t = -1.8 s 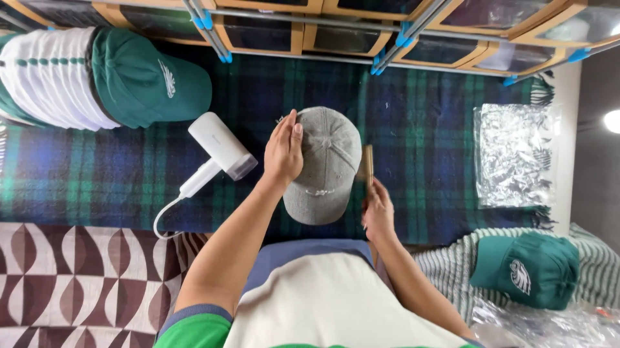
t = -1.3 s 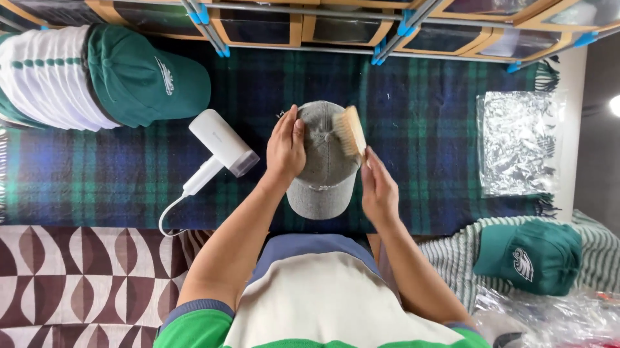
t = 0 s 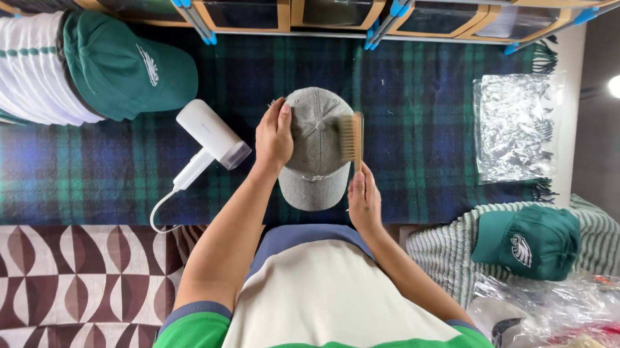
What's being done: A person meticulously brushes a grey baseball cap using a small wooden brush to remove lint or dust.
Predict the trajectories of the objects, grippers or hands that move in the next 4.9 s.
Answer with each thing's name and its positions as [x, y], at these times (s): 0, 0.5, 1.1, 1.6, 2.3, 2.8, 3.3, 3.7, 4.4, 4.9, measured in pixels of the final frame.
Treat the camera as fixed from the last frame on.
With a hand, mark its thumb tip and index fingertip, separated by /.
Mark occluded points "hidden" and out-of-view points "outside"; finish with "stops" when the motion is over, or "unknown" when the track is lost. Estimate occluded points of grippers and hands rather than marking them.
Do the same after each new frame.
small wooden brush: [355, 142] [375, 152] [325, 197] [346, 179] [355, 143] [364, 152] [379, 124] [359, 114] [319, 119] [317, 79]
left hand: [285, 104]/[283, 100] [284, 105]/[283, 100] [285, 107]/[284, 101] [284, 106]/[283, 100] [279, 106]/[283, 99] [268, 111]/[278, 99] [270, 113]/[282, 101] [272, 110]/[283, 100] [301, 129]/[304, 109] [305, 77]/[305, 77]
right hand: [359, 173]/[356, 164] [372, 178]/[374, 176] [348, 201]/[348, 195] [364, 180]/[364, 168] [361, 170]/[352, 170] [368, 174]/[358, 183] [386, 149]/[377, 156] [371, 125]/[368, 140] [319, 148]/[319, 137] [319, 151]/[318, 140]

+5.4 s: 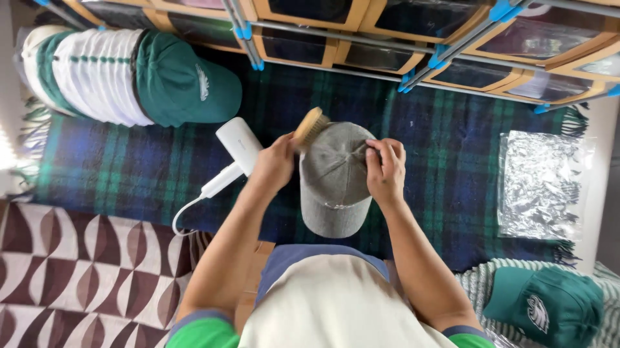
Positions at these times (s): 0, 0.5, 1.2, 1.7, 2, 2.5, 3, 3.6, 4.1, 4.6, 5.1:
small wooden brush: [307, 130] [284, 175] [290, 135] [356, 135] [315, 118] [283, 175] [326, 188] [290, 182] [321, 220] [313, 189] [301, 174]
left hand: [294, 141]/[294, 134] [280, 182]/[281, 179] [281, 142]/[281, 138] [340, 132]/[342, 128] [309, 122]/[302, 120] [277, 189]/[279, 181] [313, 214]/[307, 193] [291, 202]/[279, 185] [309, 229]/[304, 220] [283, 200]/[280, 200] [295, 197]/[298, 190]
right hand: [372, 150]/[369, 143] [352, 119]/[351, 120] [362, 118]/[361, 118] [382, 136]/[377, 139] [380, 129]/[374, 131] [357, 131]/[356, 122] [364, 127]/[360, 123] [370, 126]/[365, 124] stops

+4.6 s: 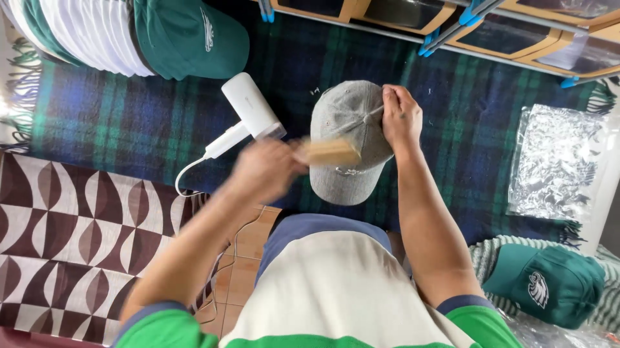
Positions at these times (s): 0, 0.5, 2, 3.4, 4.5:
small wooden brush: [326, 153] [313, 138] [315, 120] [383, 47] [328, 189]
left hand: [295, 163]/[292, 163] [307, 162]/[309, 155] [304, 143]/[302, 145] [367, 86]/[355, 90] [299, 165]/[310, 169]
right hand: [388, 88]/[384, 88] [389, 88]/[385, 88] [394, 95]/[378, 91] [387, 107]/[388, 91] [343, 208]/[344, 192]

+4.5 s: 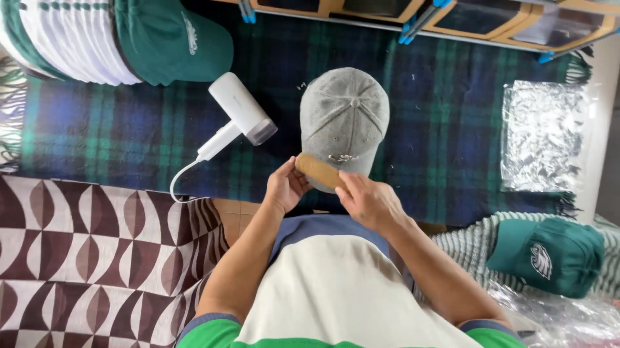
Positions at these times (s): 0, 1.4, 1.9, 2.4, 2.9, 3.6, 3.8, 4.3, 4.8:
small wooden brush: [322, 173] [328, 195] [348, 193] [394, 160] [398, 161] [397, 155] [428, 149] [338, 173] [306, 176]
left hand: [292, 157]/[304, 159] [302, 166]/[305, 167] [303, 164]/[308, 166] [302, 165]/[306, 166] [303, 164]/[307, 165] [302, 165]/[307, 166] [294, 173]/[296, 180] [332, 200]/[326, 196] [293, 187]/[284, 187]
right hand: [339, 190]/[338, 175] [349, 203]/[347, 199] [364, 197]/[363, 191] [404, 167]/[410, 164] [409, 172]/[414, 170] [406, 166]/[413, 162] [430, 171]/[427, 171] [382, 177]/[383, 169] [371, 171]/[365, 168]

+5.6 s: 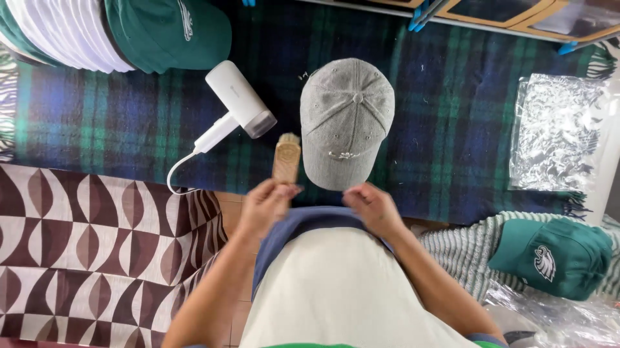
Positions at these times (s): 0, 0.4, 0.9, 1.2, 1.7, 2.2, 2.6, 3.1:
small wooden brush: [286, 162] [344, 167] [353, 179] [426, 151] [412, 120] [373, 143] [384, 93] [431, 119]
left hand: [287, 188]/[291, 185] [301, 170]/[288, 158] [311, 165]/[313, 162] [310, 165]/[313, 164] [307, 165]/[311, 163] [329, 73]/[332, 59] [339, 58]/[344, 61] [326, 57]/[334, 58]
right hand: [347, 197]/[346, 193] [360, 196]/[358, 183] [373, 191]/[375, 188] [437, 171]/[439, 168] [411, 156]/[410, 149] [384, 169]/[377, 170] [401, 120]/[398, 136] [423, 150]/[433, 134]

